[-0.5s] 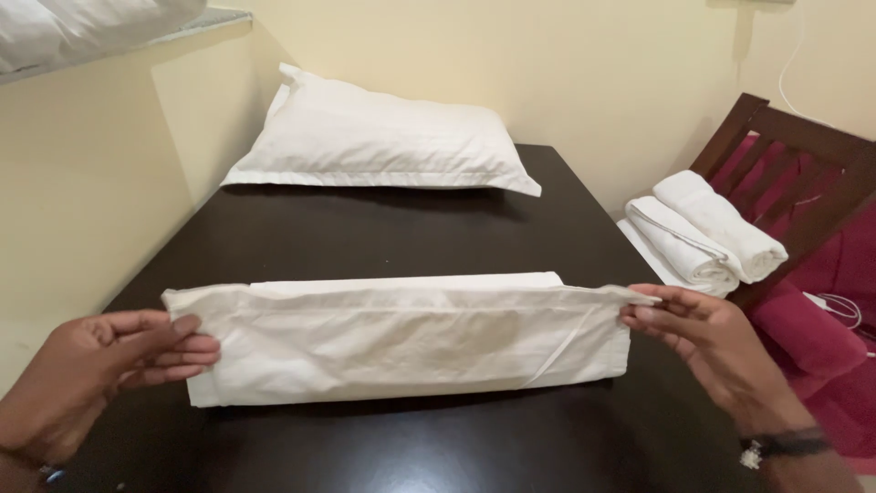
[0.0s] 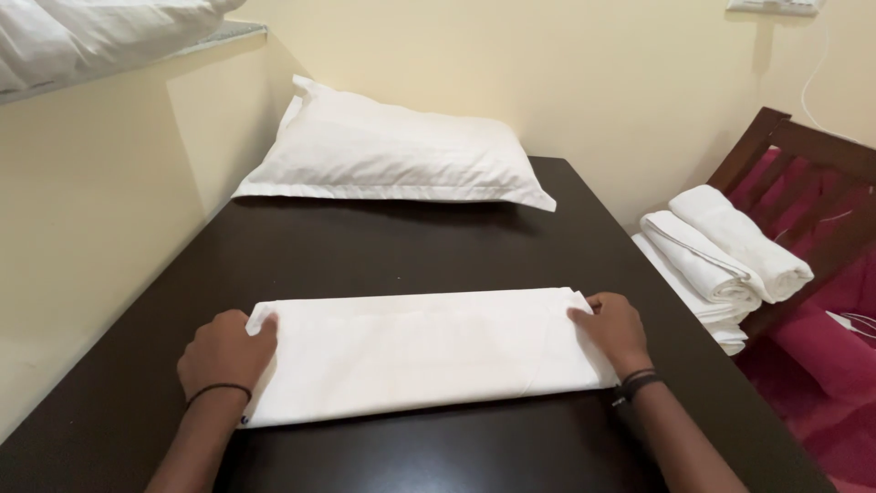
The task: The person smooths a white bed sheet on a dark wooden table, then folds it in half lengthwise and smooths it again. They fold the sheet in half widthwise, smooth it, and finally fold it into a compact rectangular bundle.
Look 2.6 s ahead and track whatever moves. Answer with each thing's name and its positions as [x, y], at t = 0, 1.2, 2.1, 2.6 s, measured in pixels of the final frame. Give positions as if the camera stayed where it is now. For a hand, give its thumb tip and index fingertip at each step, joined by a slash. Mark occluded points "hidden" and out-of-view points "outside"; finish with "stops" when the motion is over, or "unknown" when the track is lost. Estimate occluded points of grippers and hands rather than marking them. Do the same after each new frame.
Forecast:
left hand: [274, 323]/[252, 341] [273, 294]/[260, 309] [374, 335]/[346, 298] [440, 349]/[431, 301]
right hand: [571, 312]/[582, 311] [566, 291]/[573, 285] [503, 322]/[536, 292] [525, 325]/[555, 296]

